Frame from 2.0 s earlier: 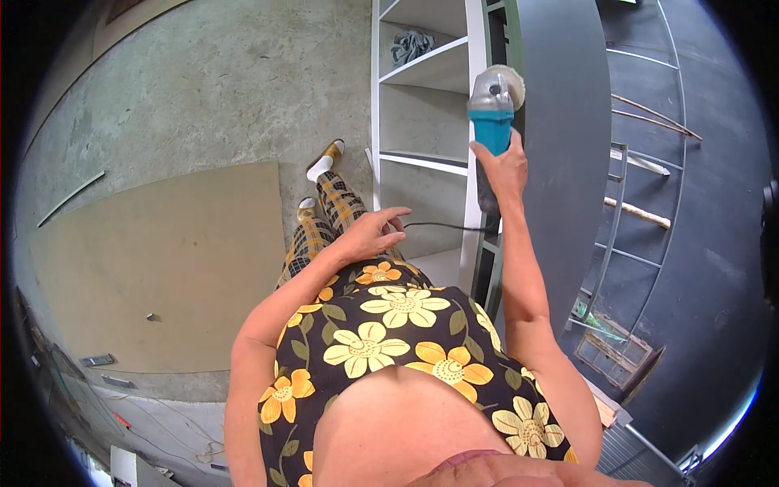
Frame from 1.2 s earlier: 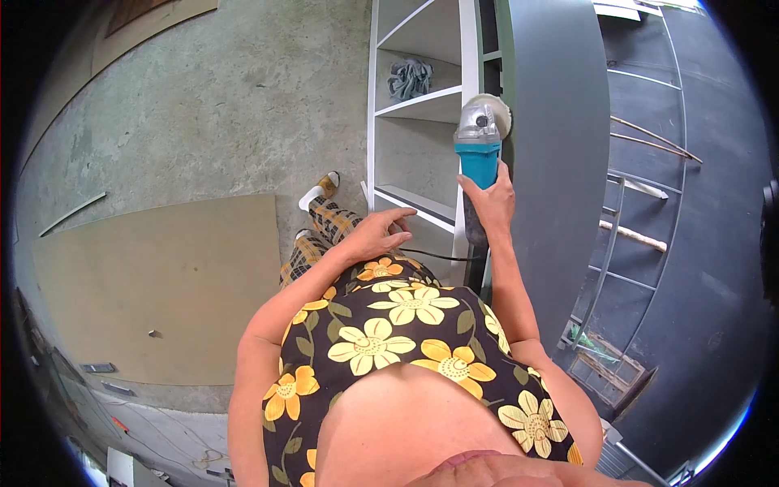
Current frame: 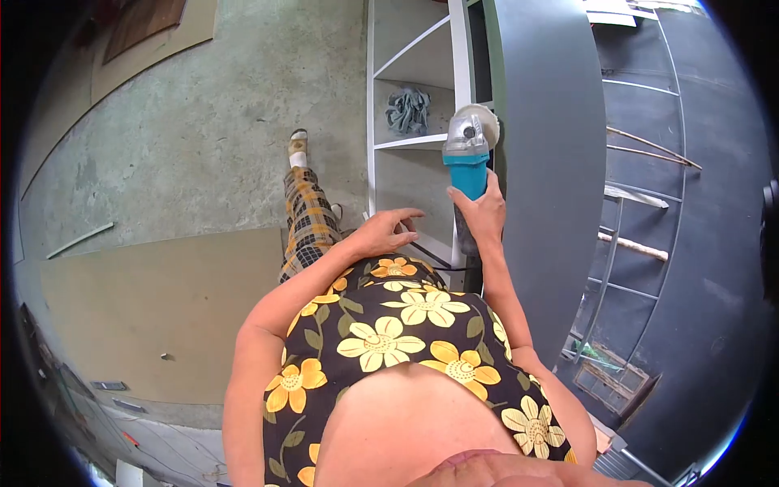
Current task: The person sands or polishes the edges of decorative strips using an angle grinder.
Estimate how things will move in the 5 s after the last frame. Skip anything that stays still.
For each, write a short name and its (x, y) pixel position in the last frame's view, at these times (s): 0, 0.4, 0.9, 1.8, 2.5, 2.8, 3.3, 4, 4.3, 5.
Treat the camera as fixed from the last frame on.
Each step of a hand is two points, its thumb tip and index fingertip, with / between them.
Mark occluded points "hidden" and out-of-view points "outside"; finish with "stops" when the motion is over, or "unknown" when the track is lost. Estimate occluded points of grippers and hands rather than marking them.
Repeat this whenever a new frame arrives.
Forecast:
teal angle grinder with polishing pad: (467, 177) (475, 89) (469, 57) (459, 25) outside outside outside outside outside outside
left hand: (414, 238)/(422, 214) (413, 190)/(422, 170) (415, 151)/(422, 137) (394, 70)/(402, 64) (400, 19)/(408, 14) (398, 6)/(404, 4) outside outside outside outside
right hand: (451, 190)/(483, 171) (458, 100)/(492, 87) (454, 66)/(486, 56) (443, 31)/(475, 23) outside outside outside outside outside outside

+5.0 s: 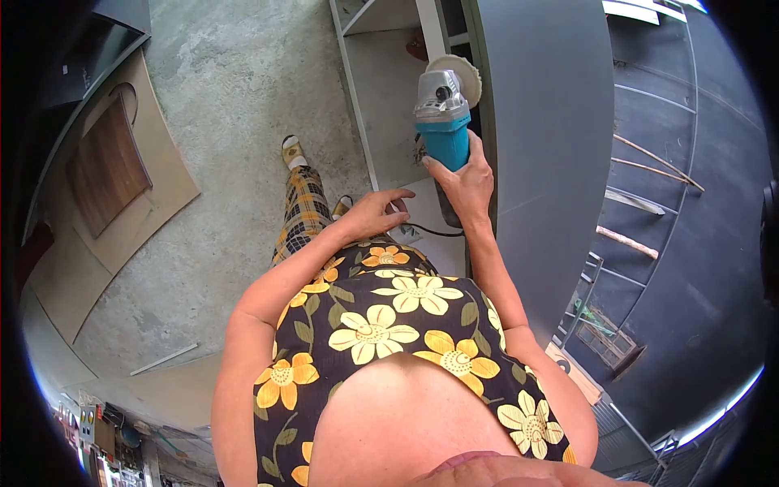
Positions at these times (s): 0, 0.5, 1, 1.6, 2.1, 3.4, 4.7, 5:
teal angle grinder with polishing pad: (446, 142) (435, 71) (424, 8) outside outside outside hidden hidden
left hand: (405, 217)/(412, 196) (375, 172)/(382, 152) (356, 123)/(362, 104) (353, 38)/(359, 28) (364, 14)/(370, 5) outside unknown
right hand: (429, 160)/(464, 129) (414, 87)/(455, 63) (403, 24)/(445, 2) outside outside outside unknown

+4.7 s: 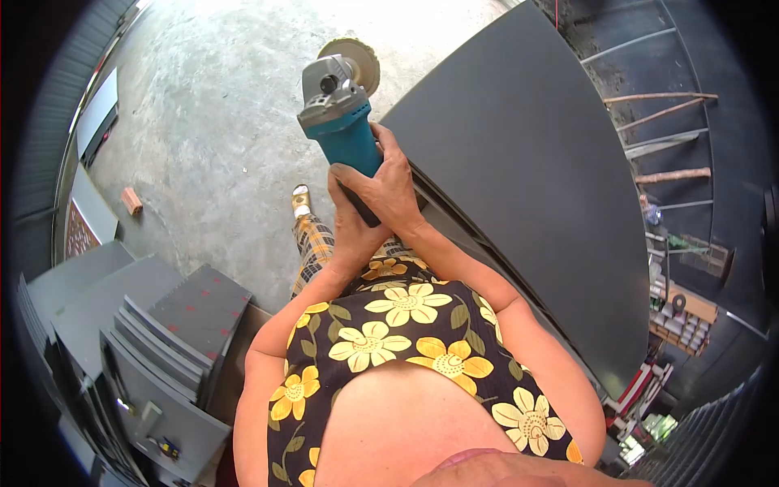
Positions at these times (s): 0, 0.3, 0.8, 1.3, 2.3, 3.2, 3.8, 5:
teal angle grinder with polishing pad: (348, 146) (363, 122) (387, 127) (407, 113) (384, 161) (407, 134) (456, 72) (512, 32)
left hand: (403, 215)/(348, 167) (363, 209)/(340, 141) (355, 203)/(358, 142) (364, 187)/(375, 127) (318, 232)/(356, 155) (360, 217)/(370, 151) (412, 120)/(421, 89) (492, 55)/(479, 44)
right hand: (336, 169)/(368, 128) (342, 134)/(356, 132) (365, 128)/(378, 137) (384, 112)/(394, 124) (361, 158)/(377, 155) (395, 135)/(400, 136) (455, 58)/(445, 81) (523, 16)/(504, 39)

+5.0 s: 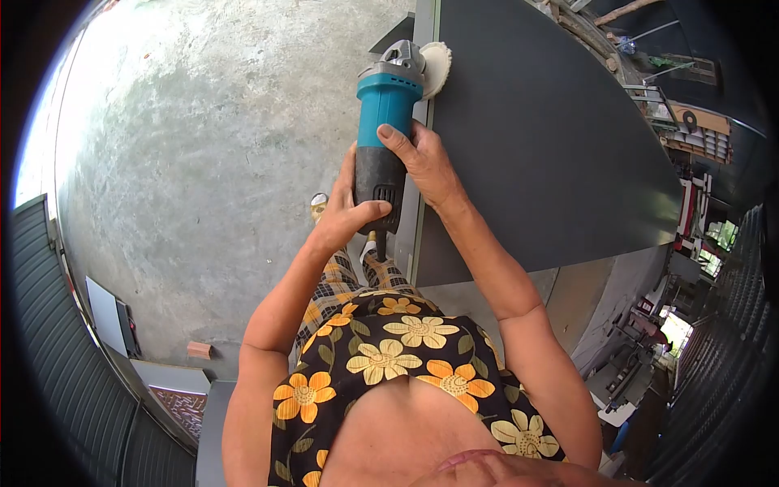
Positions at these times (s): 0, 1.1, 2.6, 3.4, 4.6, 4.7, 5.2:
teal angle grinder with polishing pad: (385, 124) (437, 75) (582, 312) (586, 311) (651, 265) (654, 265) (662, 269)
left hand: (383, 206)/(361, 144) (424, 204)/(372, 98) (521, 343)/(525, 330) (554, 271)/(556, 269) (614, 263)/(614, 260) (615, 261)/(615, 258) (634, 264)/(634, 262)
right hand: (383, 128)/(381, 130) (424, 110)/(422, 82) (581, 325)/(574, 304) (592, 314)/(586, 304) (653, 271)/(647, 262) (656, 270)/(650, 262) (663, 273)/(659, 266)

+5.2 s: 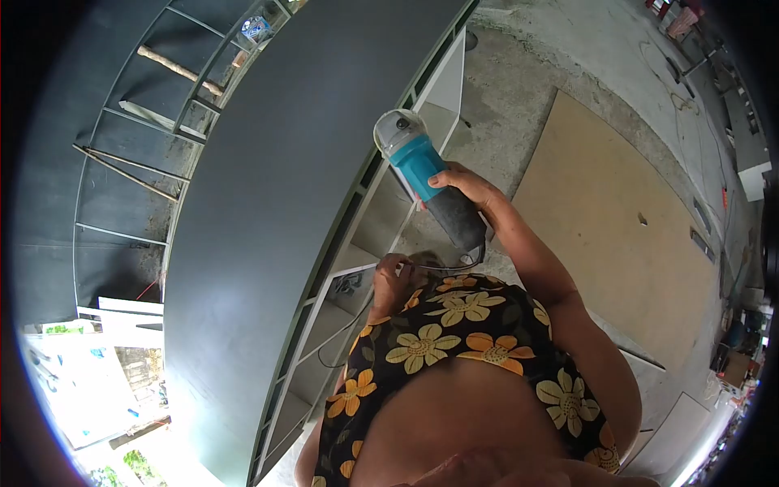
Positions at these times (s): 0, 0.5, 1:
teal angle grinder with polishing pad: (426, 174) (459, 76) (479, 12)
left hand: (409, 268)/(407, 262) (441, 177)/(438, 173) (465, 102)/(463, 99)
right hand: (432, 181)/(420, 183) (466, 77)/(454, 85) (484, 12)/(474, 21)

